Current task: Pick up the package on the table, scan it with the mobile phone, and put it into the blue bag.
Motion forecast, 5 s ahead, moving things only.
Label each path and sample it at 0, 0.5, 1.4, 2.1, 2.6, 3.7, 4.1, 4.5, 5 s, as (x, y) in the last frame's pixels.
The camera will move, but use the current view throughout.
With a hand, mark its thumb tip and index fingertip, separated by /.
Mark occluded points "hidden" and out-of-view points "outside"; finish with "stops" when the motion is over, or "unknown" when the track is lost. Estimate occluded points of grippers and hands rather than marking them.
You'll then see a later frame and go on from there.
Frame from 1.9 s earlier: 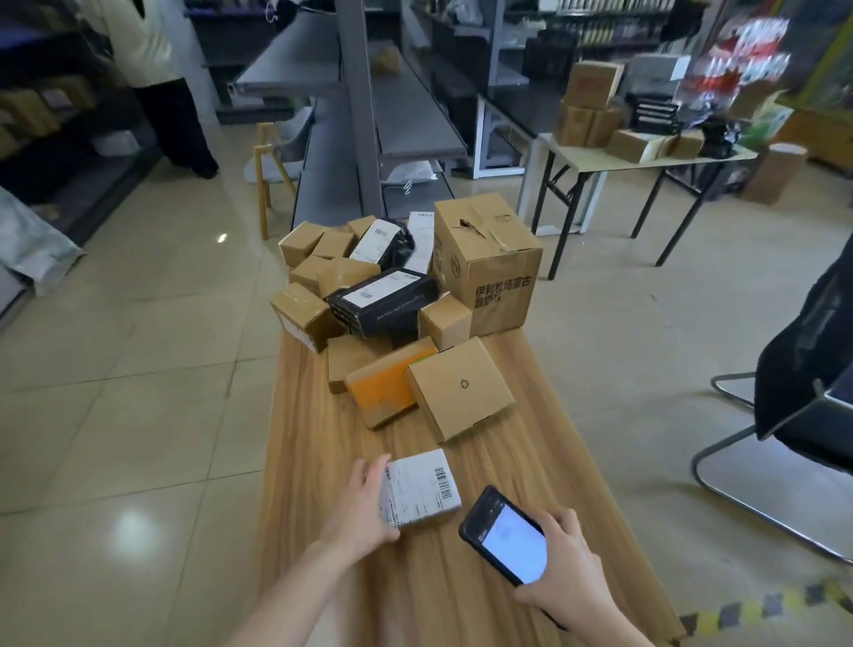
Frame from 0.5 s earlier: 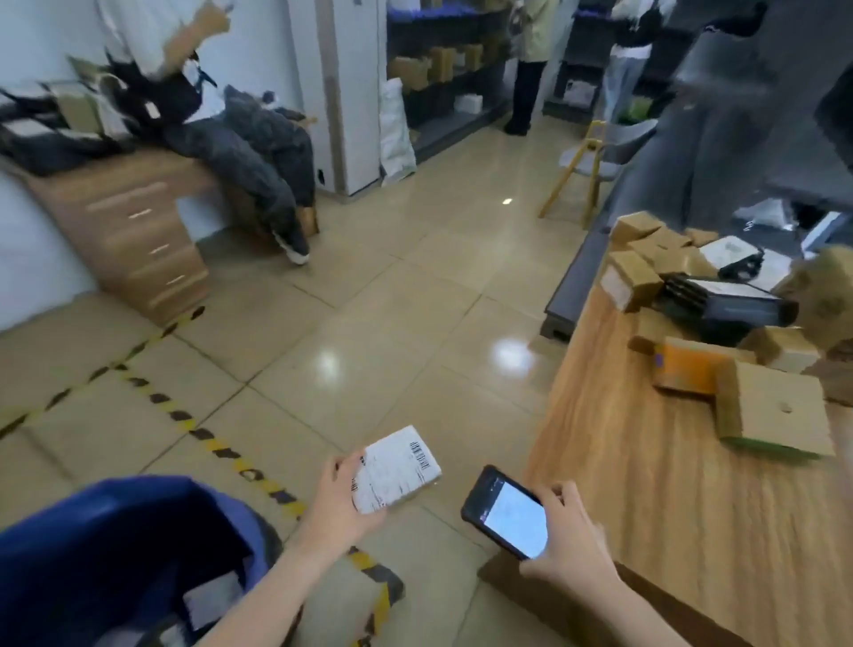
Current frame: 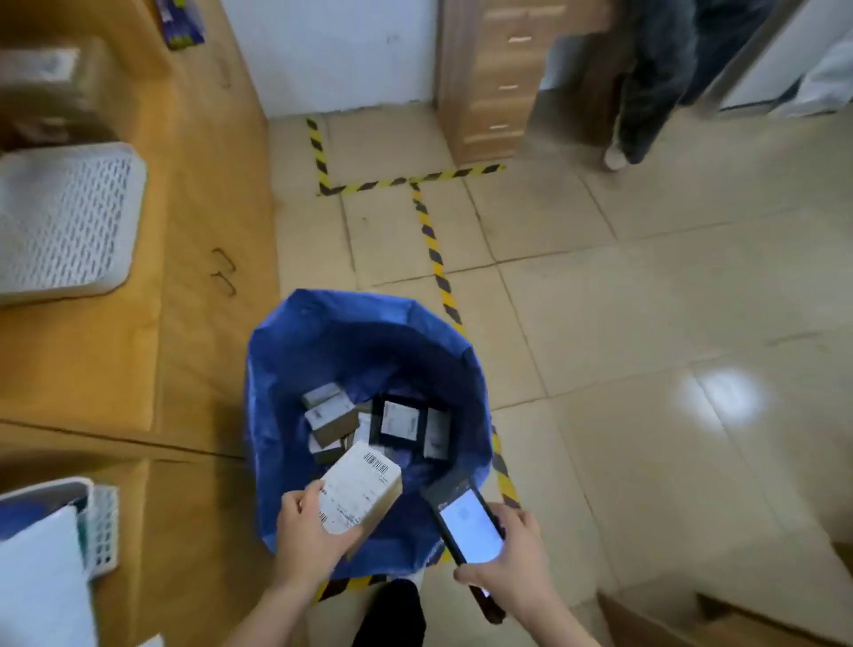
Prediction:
black mobile phone: (468, 531) (407, 457) (417, 445) (587, 472) outside outside outside outside outside
small box with white label: (360, 491) (364, 437) (403, 427) hidden hidden hidden hidden hidden hidden
left hand: (366, 523)/(324, 477) (372, 464)/(345, 441) (392, 450)/(378, 422) (475, 427)/(481, 400) outside outside outside outside outside
right hand: (455, 578)/(477, 516) (387, 471)/(416, 454) (401, 455)/(431, 442) (559, 489)/(588, 463) outside outside outside outside outside

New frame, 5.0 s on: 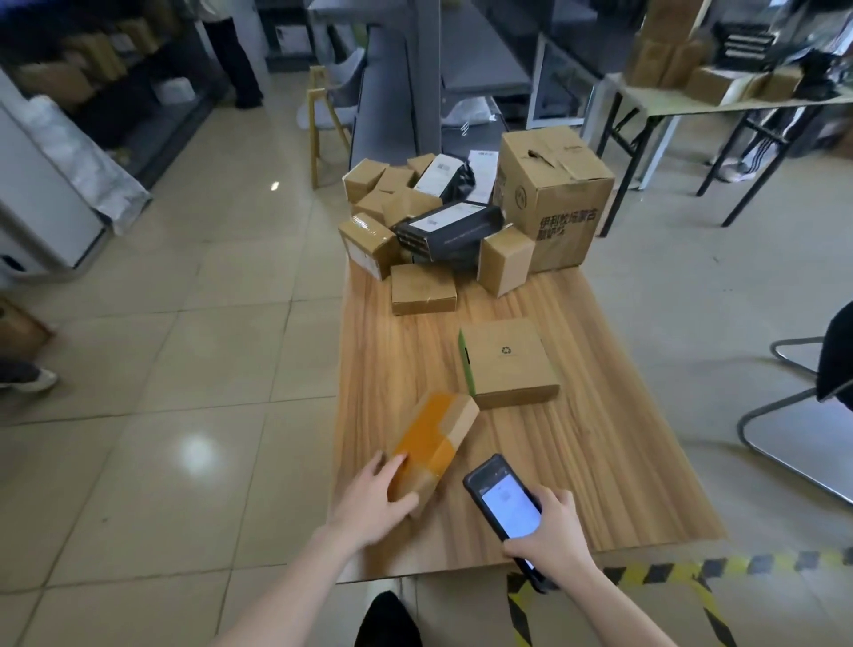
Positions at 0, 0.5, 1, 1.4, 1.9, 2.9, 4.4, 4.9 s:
black mobile phone: (510, 511) (491, 486) (459, 445) (441, 425) (435, 421) (335, 548) outside outside
cardboard box with orange tape: (432, 444) (399, 393) (386, 375) (378, 358) (369, 349) (176, 594) outside outside
left hand: (417, 494)/(402, 449) (389, 444)/(370, 395) (375, 417)/(349, 373) (380, 427)/(356, 366) (361, 415)/(351, 357) (230, 644)/(154, 626) outside outside
right hand: (497, 546)/(527, 491) (476, 517)/(511, 468) (447, 469)/(479, 432) (435, 450)/(460, 404) (428, 444)/(458, 399) (345, 590)/(342, 521) outside outside

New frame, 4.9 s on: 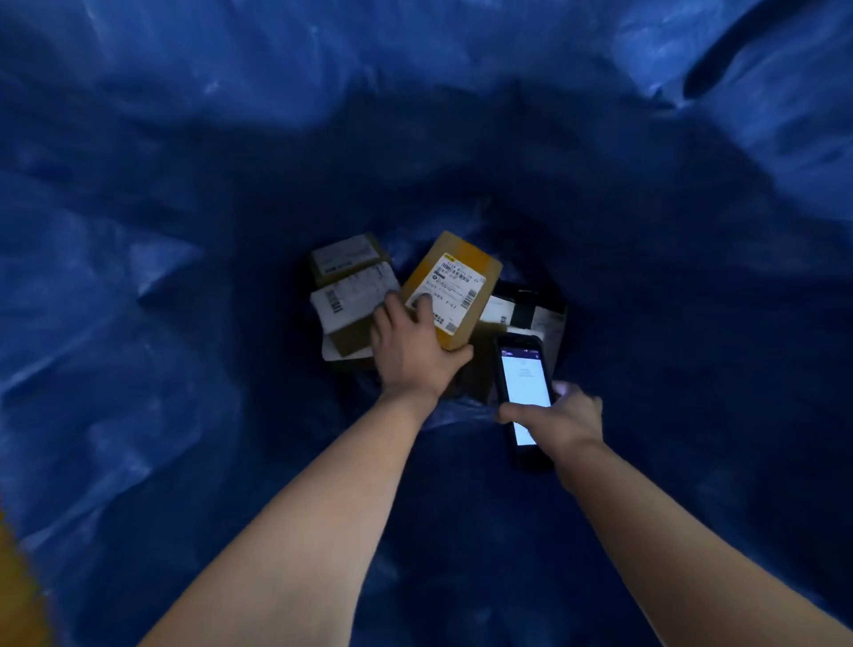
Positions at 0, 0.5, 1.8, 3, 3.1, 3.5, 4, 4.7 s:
black mobile phone: (525, 391) (552, 417) hidden hidden hidden hidden hidden hidden
cardboard box with orange tape: (449, 289) (511, 275) hidden hidden hidden hidden hidden hidden
left hand: (469, 348)/(422, 299) (455, 377)/(424, 319) unknown
right hand: (500, 410)/(548, 383) (522, 456)/(578, 405) unknown

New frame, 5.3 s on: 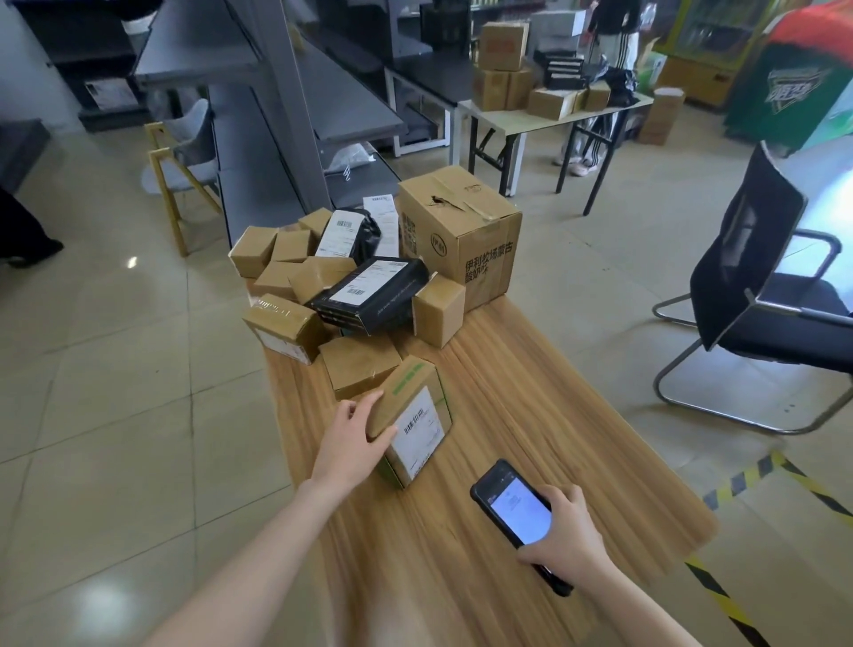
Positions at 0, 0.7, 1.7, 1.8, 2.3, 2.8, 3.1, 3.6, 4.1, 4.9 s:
black mobile phone: (520, 515) (480, 500) (462, 466) (462, 467) (445, 488) (383, 548) outside outside hidden outside
flat cardboard box with green edge: (411, 420) (388, 459) (383, 461) (382, 463) (371, 485) (313, 587) outside hidden hidden outside
left hand: (395, 422)/(378, 387) (388, 494)/(351, 440) (394, 506)/(361, 444) (393, 507)/(360, 445) (381, 532)/(354, 461) (335, 645)/(288, 558) outside unknown
right hand: (514, 553)/(539, 487) (484, 539)/(491, 473) (488, 491)/(474, 439) (486, 493)/(474, 439) (443, 525)/(458, 470) (387, 592)/(387, 526) outside outside unknown

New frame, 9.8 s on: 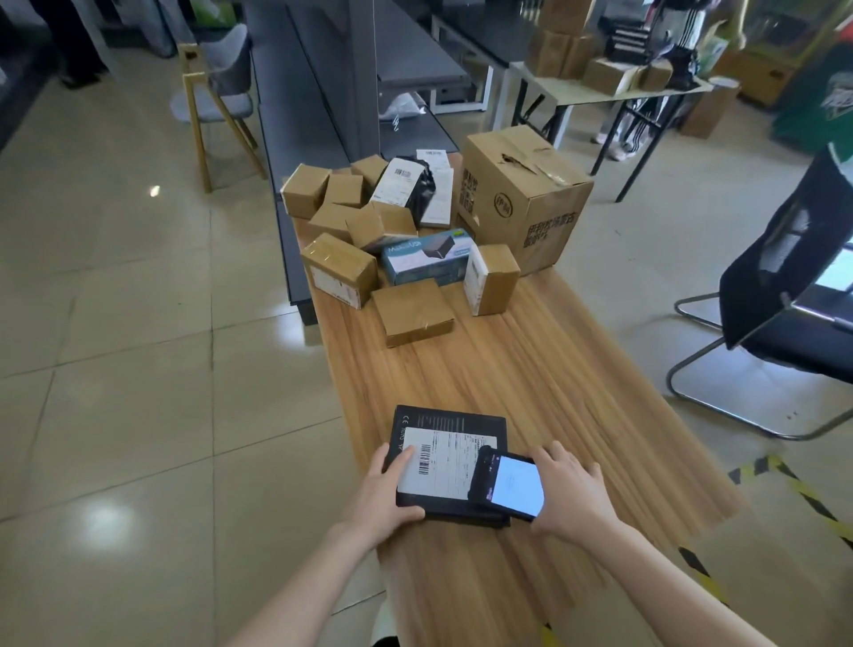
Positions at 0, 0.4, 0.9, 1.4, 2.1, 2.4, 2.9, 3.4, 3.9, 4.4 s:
black mobile phone: (512, 486) (511, 476) (513, 471) (482, 479) outside outside outside outside outside outside
flat black box with white label: (448, 464) (450, 461) (451, 461) (443, 461) outside outside outside outside outside outside
left hand: (424, 510)/(409, 443) (423, 508)/(409, 440) (423, 507)/(408, 438) (421, 511)/(400, 443) outside outside unknown
right hand: (524, 520)/(527, 458) (532, 508)/(525, 446) (532, 502)/(527, 444) (475, 516)/(493, 460) outside outside outside outside outside outside

